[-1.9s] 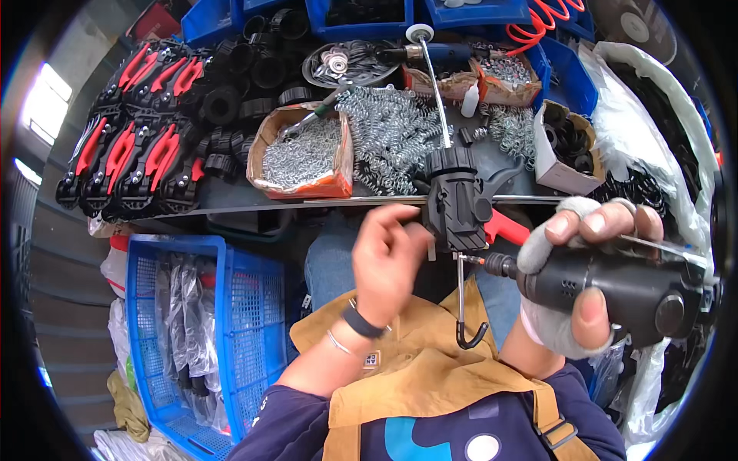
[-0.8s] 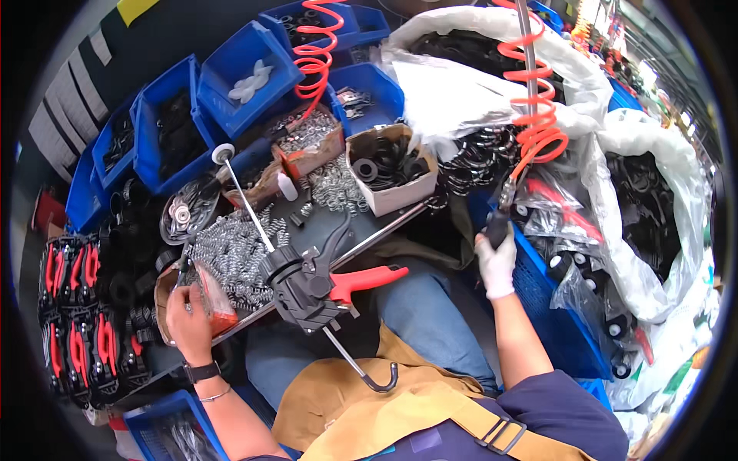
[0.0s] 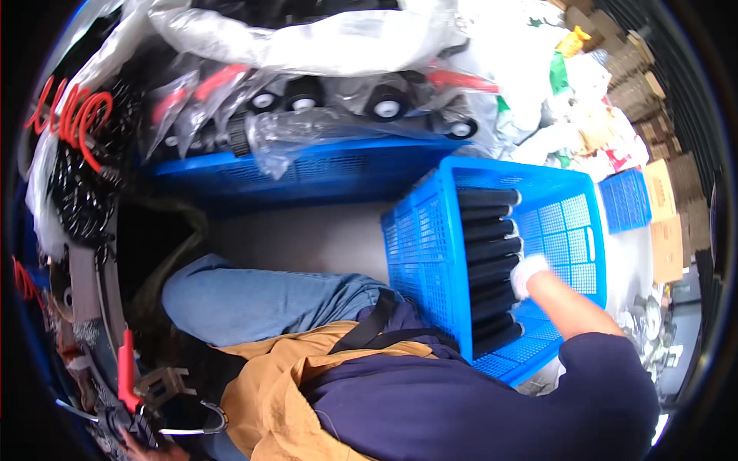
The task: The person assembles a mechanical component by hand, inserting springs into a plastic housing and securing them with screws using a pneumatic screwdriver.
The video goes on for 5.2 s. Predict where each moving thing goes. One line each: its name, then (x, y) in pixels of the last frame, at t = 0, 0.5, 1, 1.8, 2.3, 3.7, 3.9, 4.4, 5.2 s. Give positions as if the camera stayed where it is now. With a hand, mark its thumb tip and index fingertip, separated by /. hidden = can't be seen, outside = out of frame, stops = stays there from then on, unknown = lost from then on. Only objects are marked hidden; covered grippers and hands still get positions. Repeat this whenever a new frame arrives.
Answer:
black and red caulking gun body with plunger rod: (121, 423) (124, 341) (200, 315) (147, 334) outside hidden hidden hidden (176, 412)
black barrel tube: (484, 199) (490, 210) (489, 207) (204, 349) (164, 421) (164, 450) (167, 450) (140, 459) outside
left hand: (129, 429)/(112, 422) (143, 355)/(84, 348) (225, 323)/(233, 304) (146, 414)/(106, 327) unknown
right hand: (516, 277)/(517, 263) (451, 222)/(454, 198) (455, 229)/(458, 192) (235, 355)/(186, 288) (239, 385)/(224, 378) (216, 329)/(208, 361) (224, 341)/(223, 364) (194, 370)/(156, 356) (207, 431)/(196, 435)

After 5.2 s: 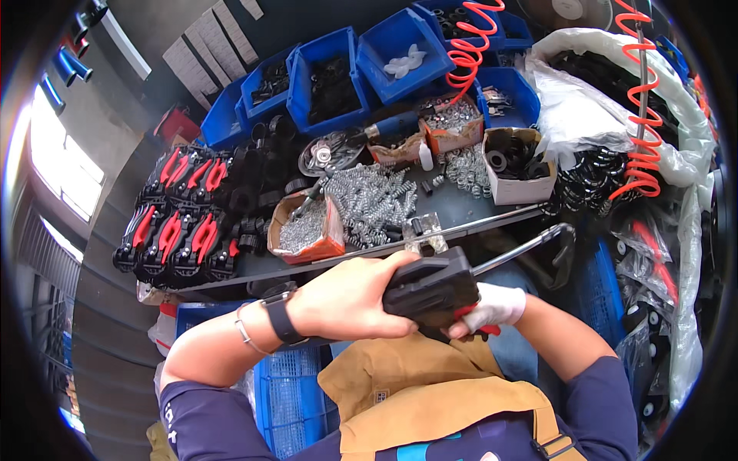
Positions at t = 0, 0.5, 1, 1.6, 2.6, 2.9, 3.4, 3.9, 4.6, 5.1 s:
black and red caulking gun body with plunger rod: (432, 290) (436, 291) (456, 196) (678, 233) (678, 269) (676, 198) (593, 131) (604, 152) (585, 115) (342, 106)
black barrel tube: (367, 322) (331, 346) (370, 308) (602, 289) (607, 298) (626, 308) (636, 268) (616, 315) (598, 310) (406, 253)
clear plastic bag: hidden hidden hidden (574, 115) (578, 122) (578, 119) (560, 88) (596, 168) (583, 167) (391, 171)
left hand: (409, 328)/(419, 266) (418, 324)/(419, 269) (469, 232)/(451, 179) (546, 60)/(545, 60) (562, 121)/(560, 107) (547, 71)/(561, 62) (537, 53)/(584, 22) (608, 237)/(625, 215) (546, 335)/(548, 333) (391, 310)/(383, 263)
right hand: (448, 341)/(422, 317) (545, 196)/(512, 200) (531, 244)/(547, 199) (550, 307)/(576, 286) (559, 311)/(581, 289) (584, 355)/(593, 327) (627, 337)/(641, 278) (623, 384)/(604, 343) (623, 302)/(596, 273) (410, 305)/(404, 273)

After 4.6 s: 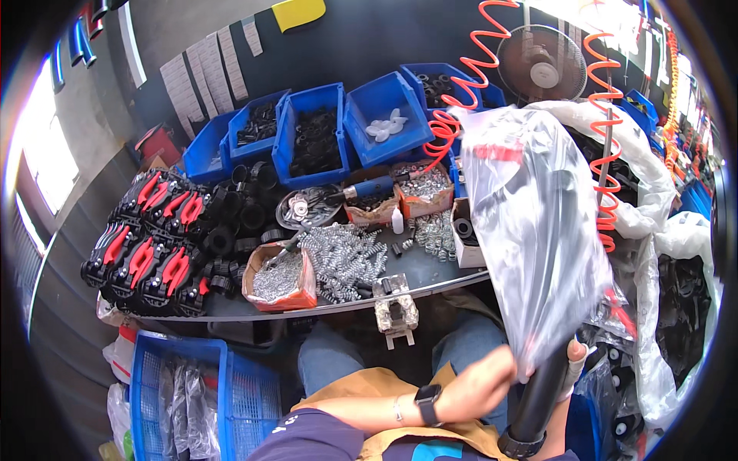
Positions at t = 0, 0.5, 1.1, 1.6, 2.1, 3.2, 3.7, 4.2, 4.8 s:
black and red caulking gun body with plunger rod: (542, 184) (321, 164) (167, 382) (231, 386) (234, 390) (206, 374) stops
black barrel tube: (548, 352) (372, 309) (201, 452) (231, 458) (237, 455) hidden hidden hidden hidden
clear plastic bag: (536, 230) (362, 231) (192, 430) (231, 433) (237, 433) (195, 394) stops
black gun housing with red handle: hidden hidden hidden hidden (96, 272) (98, 277) (84, 255) (314, 323) (348, 303)
left hand: (502, 376)/(503, 374) (359, 357)/(350, 316) (187, 444)/(171, 430) (221, 435)/(205, 418) (227, 444)/(207, 429) (103, 280)/(92, 293) (88, 251)/(76, 243) (325, 343)/(305, 308) (353, 309)/(343, 291)
right hand: (571, 342)/(545, 321) (374, 354)/(370, 326) (319, 419)/(305, 412) (340, 412)/(333, 406) (329, 419)/(324, 411) (348, 396)/(346, 391) (345, 357)/(347, 350) (396, 254)/(393, 245) (362, 281)/(369, 282)

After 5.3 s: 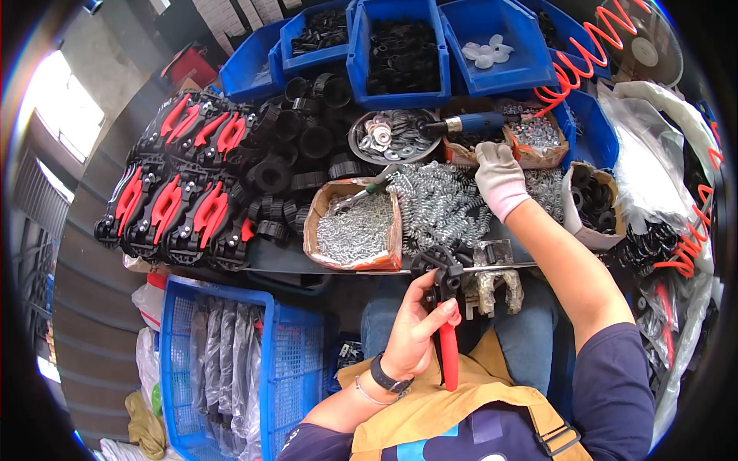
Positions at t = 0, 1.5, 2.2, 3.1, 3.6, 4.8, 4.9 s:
black gun housing with red handle: (441, 280) (436, 274) (472, 257) (466, 272) (504, 288) (526, 340) (516, 334)
metal release plate: hidden hidden hidden (605, 197) (541, 334) (530, 349) (519, 343)
left hand: (454, 303)/(443, 271) (439, 297)/(430, 270) (471, 265)/(475, 245) (453, 269)/(477, 257) (515, 312)/(512, 286) (523, 359)/(531, 332) (514, 354)/(522, 326)
right hand: (488, 167)/(482, 151) (463, 297)/(461, 286) (590, 142)/(587, 141) (591, 206)/(599, 202) (542, 335)/(531, 328) (538, 363)/(546, 334) (602, 318)/(610, 302)

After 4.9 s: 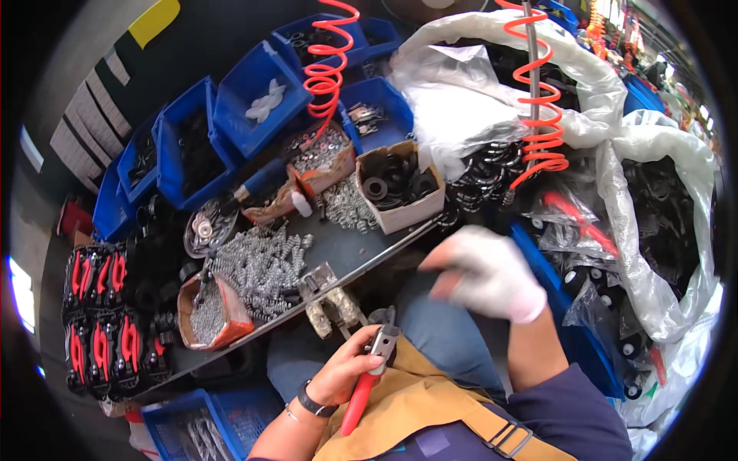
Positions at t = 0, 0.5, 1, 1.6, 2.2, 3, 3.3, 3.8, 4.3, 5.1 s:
black gun housing with red handle: (384, 337) (358, 323) (353, 319) (242, 312) (156, 344) (140, 325) (142, 318) (195, 370) (350, 333) (326, 324)
metal release plate: (383, 346) (361, 329) (350, 307) (285, 295) (213, 350) (217, 331) (239, 342) (292, 363) hidden hidden
hooked steel plunger rod: hidden (498, 168) (582, 227) (455, 279) (277, 381) (267, 377) (292, 388) (315, 364) (371, 329) hidden
small metal bushing: hidden hidden hidden hidden hidden (233, 225) (216, 267) hidden hidden hidden
left hand: (375, 360)/(385, 328) (366, 343)/(377, 309) (345, 328)/(353, 299) (285, 311)/(275, 275) (219, 362)/(180, 322) (224, 331)/(182, 298) (255, 307)/(209, 299) (287, 355)/(245, 365) (389, 389)/(409, 381) (232, 315)/(233, 301)
right hand: (450, 285)/(449, 265) (526, 180)/(529, 163) (600, 265)/(601, 264) (570, 298)/(579, 284) (288, 301)/(287, 294) (238, 213)/(223, 207) (258, 271)/(208, 276) (313, 362)/(312, 343) (372, 340)/(365, 331) (302, 258)/(313, 247)

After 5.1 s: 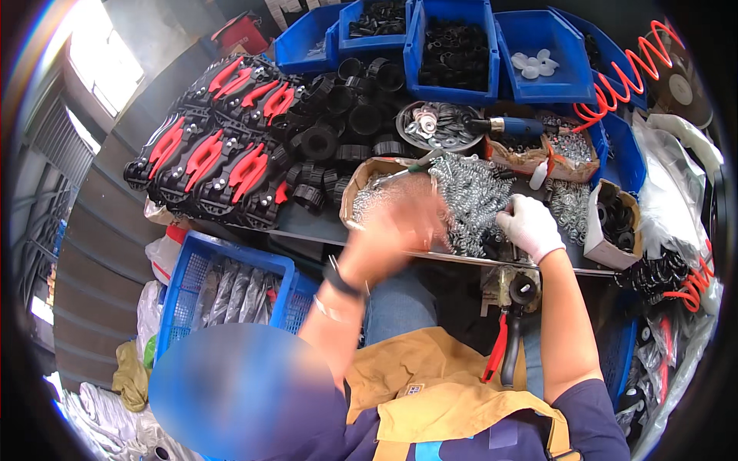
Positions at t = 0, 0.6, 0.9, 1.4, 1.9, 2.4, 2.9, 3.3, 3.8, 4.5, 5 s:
black ribbed barrel cap: hidden (371, 84) (395, 81) (441, 188) (464, 333) (475, 268) (522, 284) stops
small white glue bottle: (539, 174) (539, 174) (539, 174) (539, 174) (539, 174) (539, 174) (539, 174) (539, 174) (538, 169) (562, 231) (559, 266)
left hand: (430, 224)/(438, 211) (381, 98)/(372, 95) (386, 73)/(390, 61) (412, 183)/(421, 163) (469, 326)/(458, 313) (487, 282)/(447, 241) (518, 308)/(530, 251) (499, 188)/(488, 155) (430, 52)/(429, 47) (511, 208)/(518, 180) (510, 305)/(517, 264)
right hand: (500, 215)/(512, 213) (525, 282)/(529, 265) (523, 291)/(526, 271) (530, 280)/(530, 259) (596, 201)/(604, 198) (525, 309)/(524, 299) (524, 215)/(534, 200) (539, 195)/(550, 185) (525, 181)/(537, 172) (550, 251)/(559, 228) (561, 277)/(562, 260)

